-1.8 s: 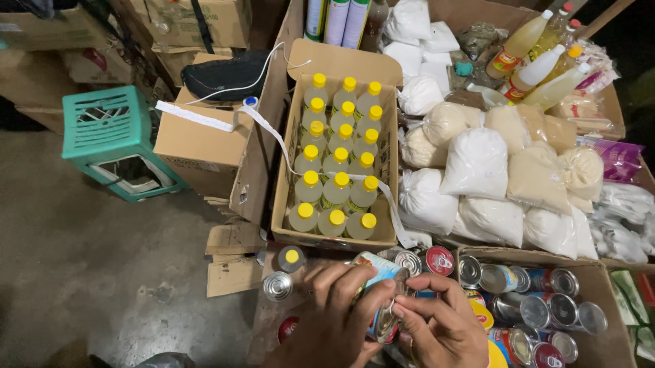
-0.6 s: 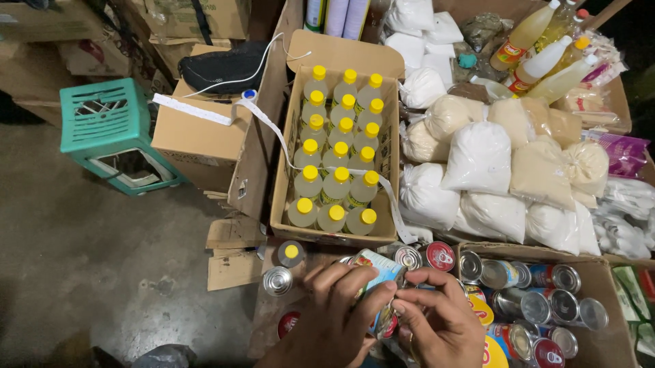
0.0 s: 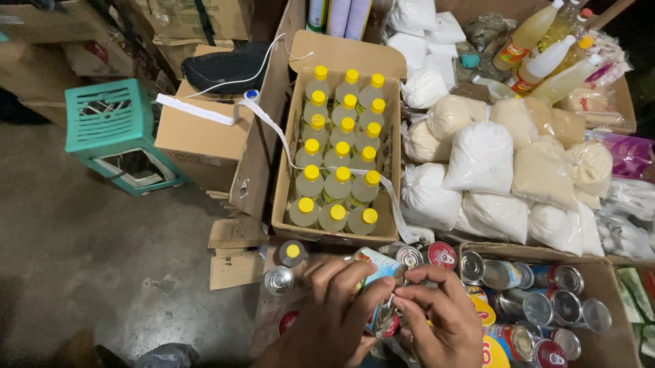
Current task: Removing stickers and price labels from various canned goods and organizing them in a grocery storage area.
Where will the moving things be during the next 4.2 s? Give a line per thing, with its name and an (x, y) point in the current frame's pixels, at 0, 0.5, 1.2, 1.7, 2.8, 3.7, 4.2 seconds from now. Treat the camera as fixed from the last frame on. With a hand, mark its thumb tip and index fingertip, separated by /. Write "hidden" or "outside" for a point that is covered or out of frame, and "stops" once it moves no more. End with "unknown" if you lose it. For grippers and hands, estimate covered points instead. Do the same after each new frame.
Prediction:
light blue can with silver ends: (377, 286) (380, 285) (382, 287) (380, 288) (375, 290) (365, 289) (363, 293)
left hand: (372, 327)/(387, 281) (376, 336)/(394, 283) (379, 334)/(396, 282) (383, 337)/(397, 285) (373, 332)/(384, 278) (374, 317)/(362, 257) (362, 310)/(355, 267)
right hand: (403, 301)/(402, 292) (400, 298)/(406, 291) (403, 302)/(408, 293) (395, 305)/(405, 299) (395, 309)/(401, 300) (405, 315)/(411, 309) (441, 317)/(446, 314)

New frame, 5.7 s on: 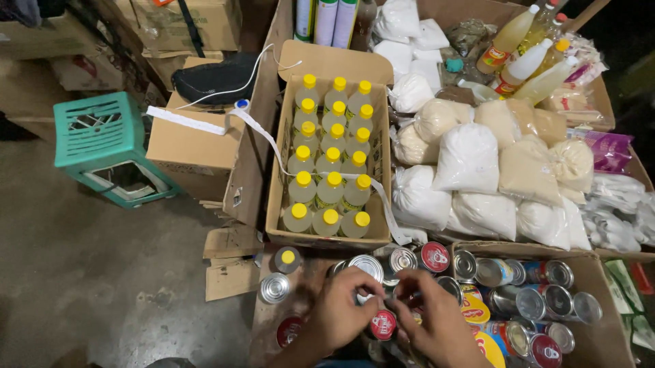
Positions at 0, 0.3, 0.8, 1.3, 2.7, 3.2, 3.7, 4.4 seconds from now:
long white strip of price labels: (312, 174) (312, 174) (312, 174) (312, 174) (312, 174) (312, 174) (325, 166) (321, 177)
left hand: (382, 303)/(381, 295) (372, 265)/(377, 268) (378, 265)/(386, 263) (366, 280)/(370, 277) (377, 267)/(371, 254) (385, 236)/(386, 230) (401, 201)/(402, 185) (374, 232)/(377, 219)
right hand: (394, 307)/(396, 286) (392, 287)/(391, 276) (403, 268)/(399, 266) (407, 236)/(408, 229) (399, 252)/(402, 247) (412, 240)/(417, 234) (399, 267)/(405, 259) (392, 244)/(392, 240)

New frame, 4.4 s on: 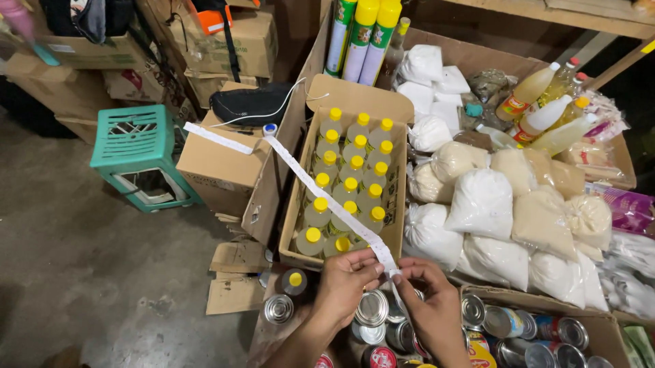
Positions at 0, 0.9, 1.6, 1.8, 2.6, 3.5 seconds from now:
left hand: (381, 266)/(385, 253) (379, 266)/(381, 259) (376, 263)/(379, 258) (377, 264)/(380, 258) (380, 265)/(380, 256) outside/(296, 333)
right hand: (398, 280)/(398, 276) (393, 274)/(395, 272) (388, 270)/(388, 269) (389, 270)/(389, 268) (394, 267)/(389, 262) (438, 272)/(446, 257)

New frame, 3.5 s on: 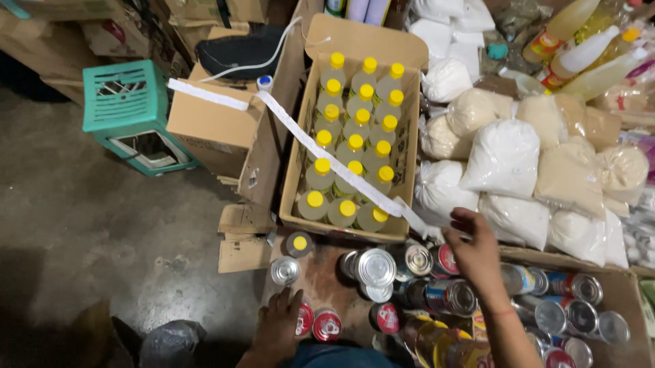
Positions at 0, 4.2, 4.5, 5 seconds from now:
blue and red Alaska milk can: (574, 286) (577, 284) (563, 280) (609, 294)
left hand: (303, 336)/(298, 289) (327, 288)/(314, 263) (383, 325)/(368, 306) (542, 355)/(533, 332)
right hand: (446, 229)/(456, 214) (577, 279)/(591, 275) (557, 275)/(563, 276) (606, 296)/(623, 285)

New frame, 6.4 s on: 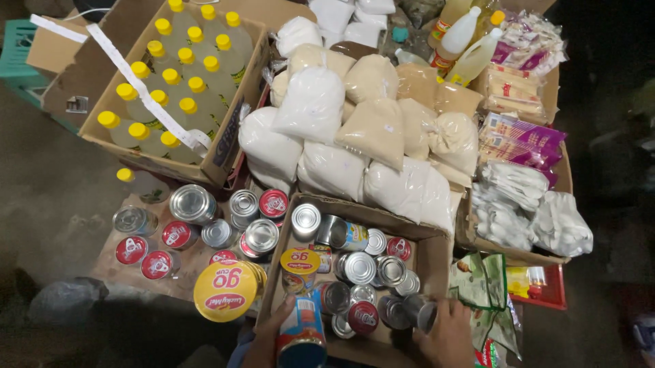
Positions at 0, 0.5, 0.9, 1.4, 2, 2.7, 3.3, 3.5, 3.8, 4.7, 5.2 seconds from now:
blue and red Alaska milk can: (302, 329) (317, 324) (315, 321) (309, 321) (310, 318) (296, 323) (299, 320) (302, 319) (306, 320) (313, 322) (307, 318)
dark can with silver lid: (420, 312) (400, 308) (406, 313) (414, 321) stops
small can with red pull-tab lid: (362, 317) (362, 317) (362, 317) (372, 311) (452, 280) (422, 236) (409, 241) (405, 243) (406, 241) (413, 244) (413, 244)
blue and red Alaska milk can: (390, 271) (390, 271) (390, 271) (390, 271) (390, 271) (390, 271) (390, 271) (390, 271) (390, 271) (390, 271) (409, 278)
left hand: (290, 304)/(303, 298) (314, 290)/(325, 296) (311, 293)/(323, 290) (302, 296)/(312, 293) (307, 293)/(320, 291) (293, 299)/(306, 305) (299, 300)/(312, 313) (302, 296)/(314, 308) (304, 297)/(315, 299) (307, 294)/(321, 300) (296, 297)/(305, 291)
right hand: (418, 330)/(433, 293) (405, 322)/(411, 305) (387, 339)/(397, 291) (367, 323)/(379, 289) (461, 289)/(467, 263) (415, 249)/(435, 223) (411, 257)/(413, 222) (413, 255)/(408, 227) (413, 253)/(399, 237) (414, 288)/(419, 254) (414, 282)/(427, 260)

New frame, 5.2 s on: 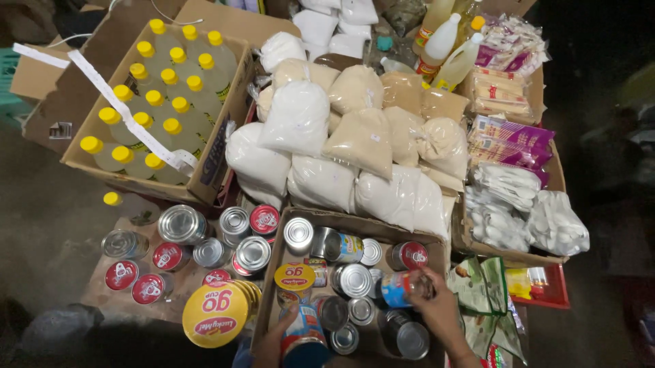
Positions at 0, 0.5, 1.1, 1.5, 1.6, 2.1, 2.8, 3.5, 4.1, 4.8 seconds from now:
blue and red Alaska milk can: (302, 333) (300, 330) (291, 329) (293, 334) (291, 333) (255, 316) (87, 310) (64, 351) (93, 324) hidden
blue and red Alaska milk can: (404, 288) (413, 307) (378, 330) (367, 324) (367, 325) (357, 296) (272, 278) (153, 324) (186, 295) (173, 294)
left hand: (291, 312)/(299, 306) (286, 304)/(305, 302) (283, 308)/(301, 313) (278, 313)/(308, 319) (274, 314)/(308, 321) (242, 347)/(264, 285) (19, 332)/(94, 246) (29, 326)/(82, 316) (106, 334)/(88, 301) (167, 313)/(165, 271)
right hand: (409, 293)/(422, 270) (445, 308)/(416, 281) (400, 349)/(394, 301) (385, 343)/(384, 300) (382, 340)/(380, 300) (378, 303)/(353, 275) (278, 283)/(273, 246) (141, 339)/(140, 295) (178, 308)/(175, 275) outside/(236, 345)

